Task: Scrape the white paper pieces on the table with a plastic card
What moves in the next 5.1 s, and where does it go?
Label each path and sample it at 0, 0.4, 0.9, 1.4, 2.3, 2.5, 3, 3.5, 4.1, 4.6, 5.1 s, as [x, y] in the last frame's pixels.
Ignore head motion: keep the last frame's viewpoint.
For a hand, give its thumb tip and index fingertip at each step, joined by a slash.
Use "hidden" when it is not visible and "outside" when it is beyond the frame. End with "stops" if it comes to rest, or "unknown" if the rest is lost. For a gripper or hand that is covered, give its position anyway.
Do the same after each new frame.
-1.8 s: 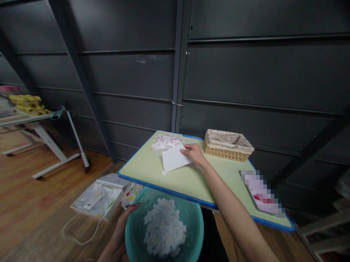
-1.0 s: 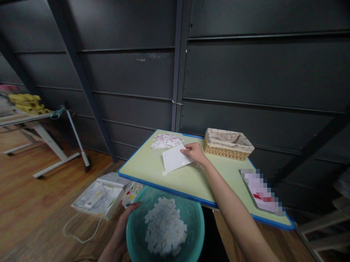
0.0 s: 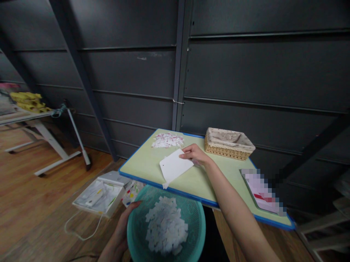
white plastic card: [174, 167] [172, 170] [174, 165] [176, 147] [171, 165] [170, 171] [184, 145] [155, 159] [190, 140] stops
small clump of white paper scraps: [165, 186] [164, 193] hidden hidden hidden hidden hidden hidden hidden hidden hidden
left hand: [144, 204]/[147, 201] [144, 205]/[147, 200] [145, 205]/[147, 201] [144, 204]/[147, 200] [142, 204]/[141, 204] [143, 205]/[140, 205] [143, 205]/[141, 202] [143, 204]/[142, 204] [143, 202]/[144, 198] stops
right hand: [181, 158]/[179, 159] [179, 162]/[177, 163] [180, 158]/[178, 157] [183, 144]/[182, 146] unknown

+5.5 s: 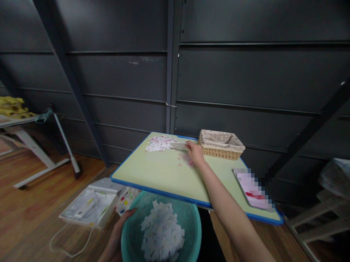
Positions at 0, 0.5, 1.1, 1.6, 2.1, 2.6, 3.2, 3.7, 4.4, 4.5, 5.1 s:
white plastic card: [179, 146] [172, 151] [174, 147] [172, 147] [172, 148] [175, 148] [171, 149] stops
right hand: [187, 146]/[185, 145] [182, 149]/[177, 149] [183, 148]/[179, 145] [181, 147]/[177, 145] [180, 148]/[176, 146] [184, 148]/[181, 146] [179, 148]/[177, 147] stops

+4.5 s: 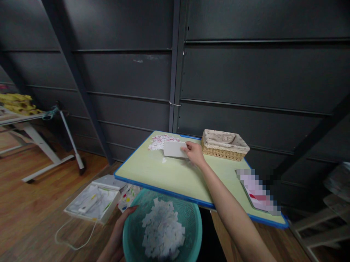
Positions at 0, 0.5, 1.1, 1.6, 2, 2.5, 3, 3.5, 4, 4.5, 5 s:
white plastic card: [174, 149] [174, 148] [167, 150] [174, 150] [170, 150] [176, 150] [175, 152] [173, 158] [174, 161] [168, 166] [175, 145]
small clump of white paper scraps: [164, 161] [164, 161] [164, 161] [164, 161] [164, 161] [164, 161] [164, 164] [163, 166] [162, 168] [157, 178] hidden
left hand: [142, 210]/[143, 204] [141, 209]/[143, 207] [140, 209]/[138, 204] [141, 207]/[142, 199] [140, 207]/[141, 198] [141, 207]/[141, 198] [141, 208]/[141, 204] [138, 208]/[140, 205] [137, 209]/[137, 209] stops
right hand: [183, 148]/[182, 149] [183, 147]/[181, 148] [176, 150]/[172, 148] [182, 148]/[180, 147] [179, 150]/[177, 149] [183, 148]/[181, 147] [183, 149]/[181, 149] [181, 157]/[185, 156] [182, 163]/[189, 158] [177, 168]/[184, 161] [184, 148]/[190, 147]

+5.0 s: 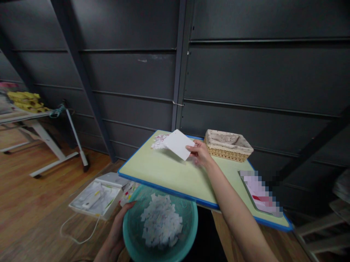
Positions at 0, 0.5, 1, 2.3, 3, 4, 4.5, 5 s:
white plastic card: [178, 144] [195, 143] [189, 145] [178, 156] [176, 147] [174, 148] [177, 148] [178, 148]
right hand: [187, 148]/[193, 147] [203, 143]/[203, 145] [197, 147]/[195, 147] [190, 155]/[184, 155] [187, 149]/[181, 145] [185, 150]/[178, 146] [187, 148]/[183, 145] [187, 149]/[183, 145]

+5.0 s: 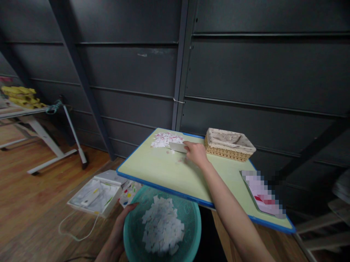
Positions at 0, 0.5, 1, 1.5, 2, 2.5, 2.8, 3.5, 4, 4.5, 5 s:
white plastic card: [178, 147] [176, 148] [176, 149] [176, 149] [182, 148] [182, 149] [181, 148] [178, 150] [178, 153] stops
small clump of white paper scraps: [172, 152] [170, 153] [170, 154] [172, 154] [173, 153] [172, 154] [172, 154] [168, 156] [167, 162] [166, 164] [165, 172]

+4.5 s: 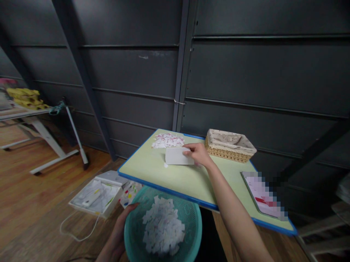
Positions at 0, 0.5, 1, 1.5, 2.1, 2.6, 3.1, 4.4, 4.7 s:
white plastic card: [178, 156] [180, 155] [178, 162] [176, 166] [185, 145] [172, 155] [189, 147] [183, 145] [183, 146]
small clump of white paper scraps: [166, 165] [166, 173] [164, 178] [161, 184] hidden hidden hidden hidden hidden
right hand: [186, 152]/[181, 150] [186, 152]/[183, 148] [185, 158]/[181, 155] [183, 162]/[179, 158] [192, 143]/[191, 140] [175, 157]/[179, 155] [192, 147]/[194, 147] [192, 148]/[188, 144] [192, 148]/[188, 144]

